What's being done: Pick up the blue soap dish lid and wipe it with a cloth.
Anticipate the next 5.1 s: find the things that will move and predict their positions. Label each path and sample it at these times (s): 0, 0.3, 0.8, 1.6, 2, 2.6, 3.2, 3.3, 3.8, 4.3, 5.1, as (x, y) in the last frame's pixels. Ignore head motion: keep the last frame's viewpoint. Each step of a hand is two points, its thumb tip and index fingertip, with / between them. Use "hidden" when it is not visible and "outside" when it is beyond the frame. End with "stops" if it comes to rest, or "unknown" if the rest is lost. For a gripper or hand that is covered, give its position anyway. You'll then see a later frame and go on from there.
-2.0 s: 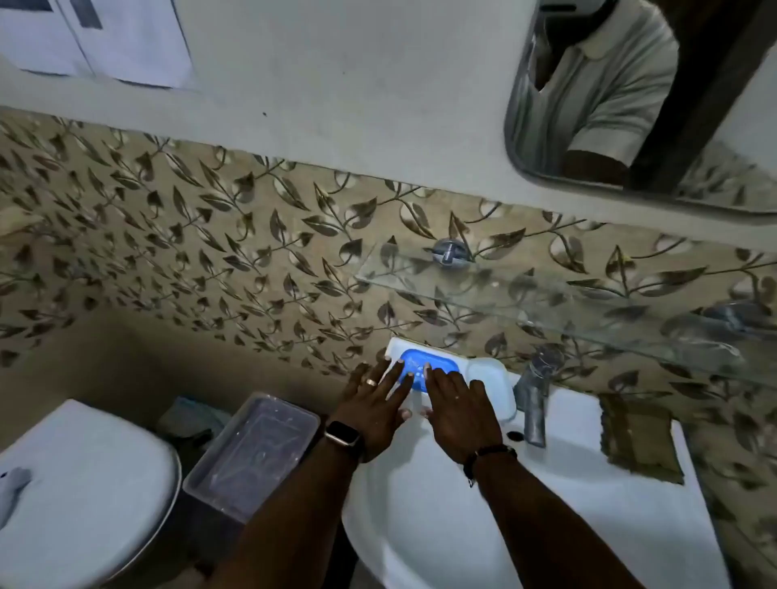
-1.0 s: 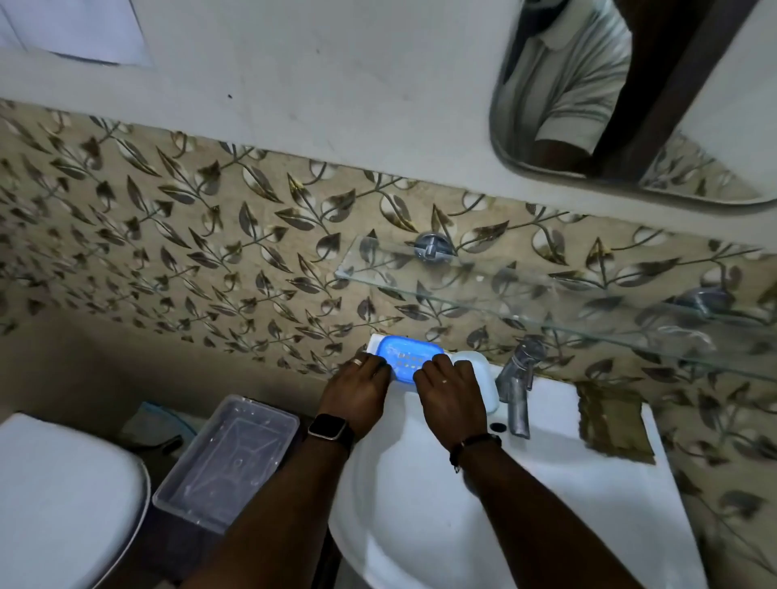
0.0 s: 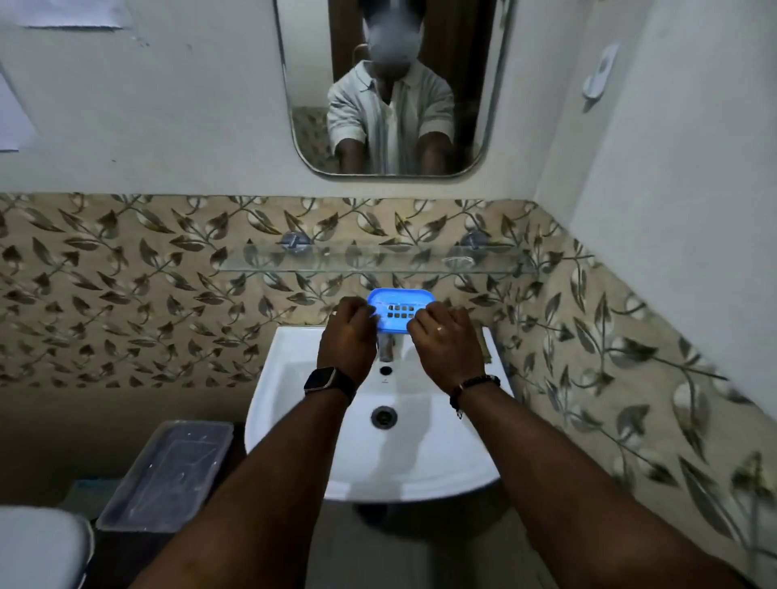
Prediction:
blue slotted soap dish lid: (401, 311) (409, 330) (388, 332) (373, 343) (374, 337) (400, 316) (363, 327) (377, 322) (366, 322) (367, 311) (372, 313)
olive-brown cloth: (482, 344) (482, 344) (482, 344) (458, 335) (464, 325) (363, 317) (368, 313) (361, 312) (381, 309) (373, 308) (372, 310)
left hand: (372, 320)/(372, 314) (374, 326)/(372, 324) (358, 332)/(358, 327) (343, 347)/(343, 344) (345, 342)/(345, 338) (362, 336)/(371, 328) (346, 330)/(351, 325) (346, 328)/(350, 325) (345, 325)/(347, 320) (337, 314)/(341, 309) (353, 318)/(355, 311)
right hand: (431, 326)/(423, 335) (437, 345)/(428, 353) (471, 330)/(466, 325) (450, 352)/(450, 344) (468, 328)/(470, 331) (371, 336)/(363, 319) (372, 333)/(364, 321) (359, 345)/(348, 324) (379, 333)/(384, 317) (385, 327)/(381, 314) (367, 318)/(372, 319)

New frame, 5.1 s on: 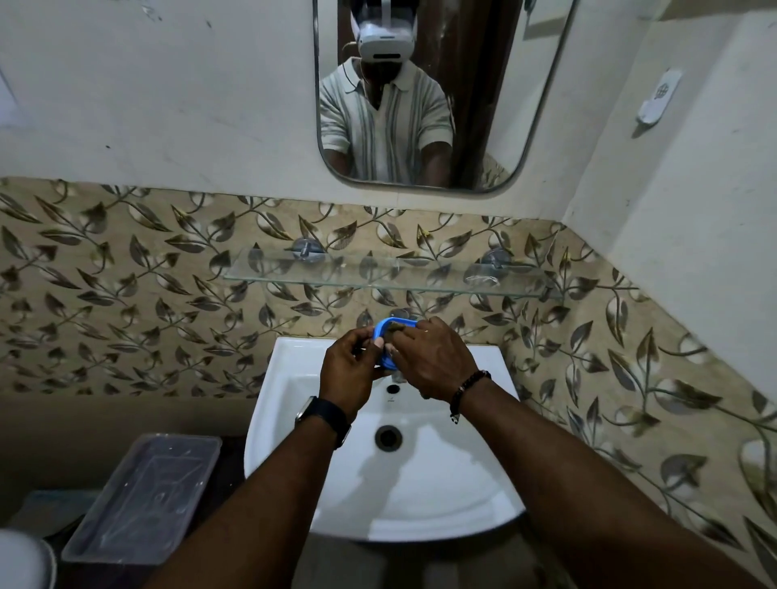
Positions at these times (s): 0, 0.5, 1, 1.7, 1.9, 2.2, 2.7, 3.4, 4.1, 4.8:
blue slotted soap dish lid: (398, 335) (388, 336) (406, 336) (392, 337) (389, 339) (389, 335) (396, 327) (384, 336) (409, 339) (379, 336)
olive-brown cloth: (395, 330) (400, 321) (388, 330) (416, 329) (394, 336) (405, 318) (384, 319) (393, 359) (385, 336) (391, 329)
left hand: (378, 340)/(381, 333) (359, 337)/(361, 331) (372, 337)/(375, 331) (360, 335)/(363, 326) (363, 339)/(365, 331) (358, 333)/(362, 326) (360, 328)/(363, 319) (348, 329)/(351, 320) (366, 342)/(371, 332) (348, 331)/(351, 321)
right hand: (396, 343)/(398, 343) (414, 340)/(407, 324) (395, 355)/(380, 352) (424, 340)/(422, 328) (398, 358)/(392, 349) (414, 333)/(406, 323) (378, 363)/(378, 327) (393, 359)/(402, 360) (380, 346)/(376, 337) (398, 345)/(392, 336)

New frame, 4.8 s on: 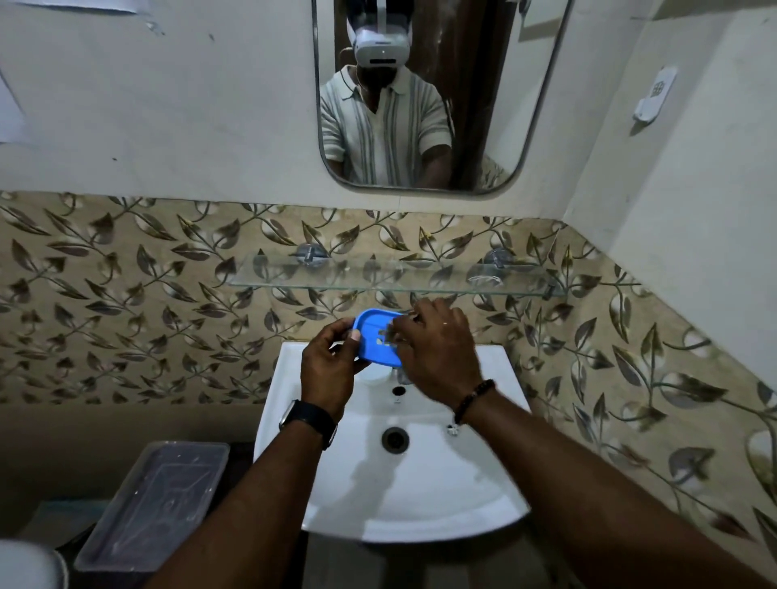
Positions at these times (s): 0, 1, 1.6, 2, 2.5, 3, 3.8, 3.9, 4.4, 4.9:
blue slotted soap dish lid: (385, 338) (399, 330) (391, 337) (386, 327) (391, 339) (393, 340) (394, 347) (399, 348) (415, 316) (423, 347)
olive-brown cloth: (397, 330) (379, 352) (383, 349) (404, 339) (404, 350) (404, 361) (406, 334) (407, 337) (430, 357) (426, 298)
left hand: (354, 333)/(357, 323) (363, 329)/(365, 322) (361, 338)/(363, 327) (350, 323)/(356, 313) (358, 330)/(358, 322) (361, 334)/(364, 315) (398, 344)/(390, 344) (402, 344)/(393, 345) (393, 324)/(388, 326) (406, 327)/(408, 331)
right hand: (405, 346)/(399, 337) (396, 371)/(380, 351) (400, 353)/(383, 352) (419, 330)/(418, 340) (431, 346)/(430, 346) (416, 370)/(408, 359) (413, 338)/(396, 318) (420, 336)/(403, 315) (450, 302)/(453, 289) (433, 306)/(424, 294)

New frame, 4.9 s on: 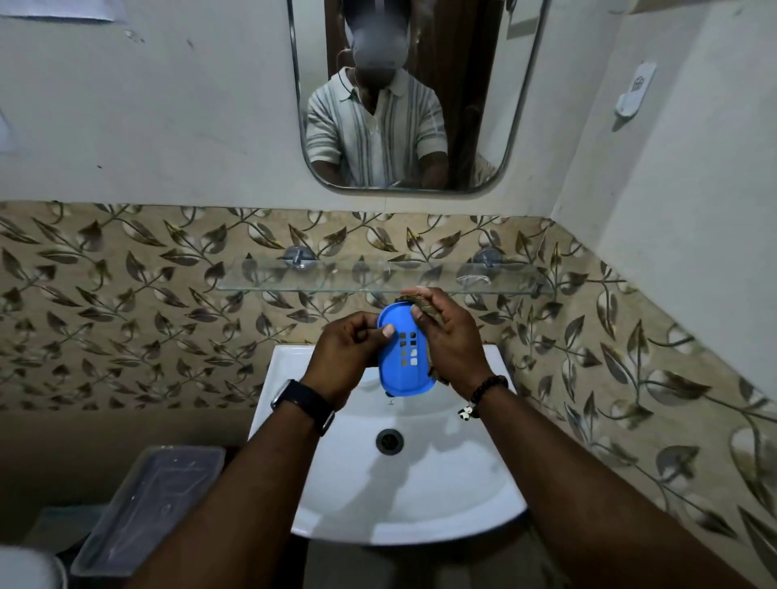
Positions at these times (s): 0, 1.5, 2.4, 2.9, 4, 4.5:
blue slotted soap dish lid: (406, 349) (384, 345) (375, 342) (365, 325) (368, 331) (377, 324)
olive-brown cloth: (408, 299) (386, 334) (380, 324) (394, 324) (396, 316) (363, 352)
left hand: (388, 329)/(391, 332) (364, 347)/(381, 348) (355, 339)/(372, 341) (330, 326)/(347, 326) (337, 334)/(352, 334) (344, 338)/(360, 335)
right hand: (415, 307)/(406, 296) (398, 347)/(391, 330) (395, 326)/(388, 326) (406, 332)/(400, 328) (405, 327)/(398, 322) (372, 356)/(369, 357)

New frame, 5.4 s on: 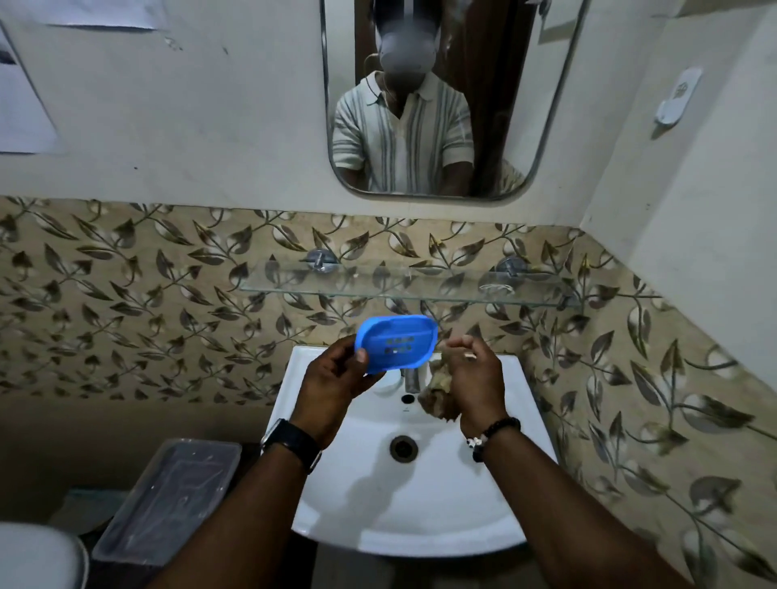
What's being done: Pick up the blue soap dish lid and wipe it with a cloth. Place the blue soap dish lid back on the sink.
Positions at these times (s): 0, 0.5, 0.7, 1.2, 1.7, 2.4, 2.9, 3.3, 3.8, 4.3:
blue slotted soap dish lid: (397, 342) (402, 365) (387, 366) (371, 381) (349, 389) (323, 364) stops
olive-brown cloth: (438, 393) (441, 406) (418, 409) (413, 444) (386, 450) (339, 402) (335, 398) (335, 396) (346, 369) (454, 377)
left hand: (363, 344)/(372, 334) (373, 387)/(364, 354) (367, 376)/(362, 354) (340, 385)/(337, 372) (323, 396)/(312, 381) (298, 366)/(291, 359) (314, 367)/(296, 362) (308, 357)/(297, 358) (336, 356)/(337, 365) (430, 353)/(435, 364)
right hand: (446, 357)/(445, 356) (435, 362)/(426, 371) (418, 362)/(413, 364) (401, 385)/(408, 390) (385, 391)/(386, 394) (343, 368)/(342, 372) (344, 361)/(345, 367) (346, 356)/(352, 355) (345, 335)/(347, 337) (464, 366)/(470, 367)

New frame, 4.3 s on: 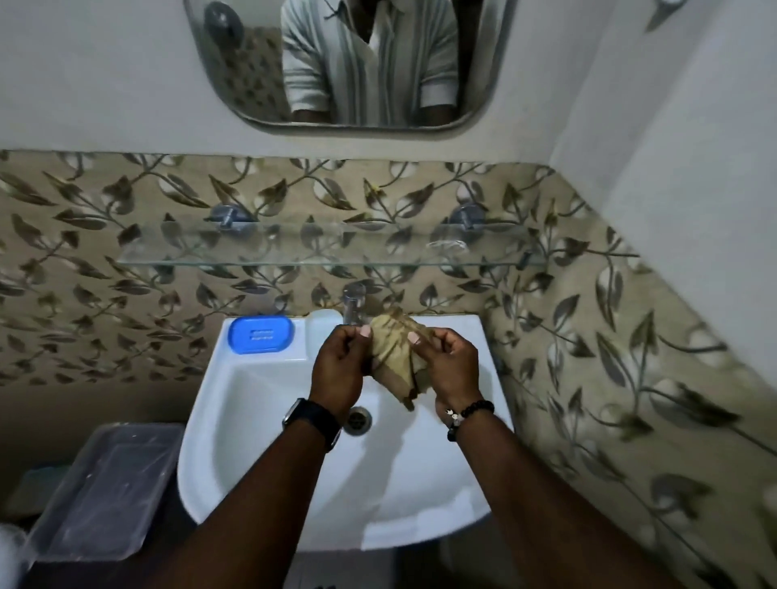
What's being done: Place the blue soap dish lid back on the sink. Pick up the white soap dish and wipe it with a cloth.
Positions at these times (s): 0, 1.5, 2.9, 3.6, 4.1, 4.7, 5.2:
olive-brown cloth: (396, 355) (448, 328) (456, 331) stops
white soap dish: (322, 330) (322, 330) (322, 330) (322, 330) (291, 351) (293, 380) (308, 360)
left hand: (366, 329)/(372, 342) (449, 350)/(449, 337) (278, 374)/(269, 345) (307, 379)/(313, 349) (270, 371)/(275, 359) (291, 399)/(274, 382) (301, 385)/(287, 362)
right hand: (408, 341)/(416, 341) (456, 355)/(465, 329) (288, 370)/(310, 339) (321, 363)/(322, 371) (302, 387)/(298, 396) (304, 423)/(298, 430) (303, 403)/(297, 422)

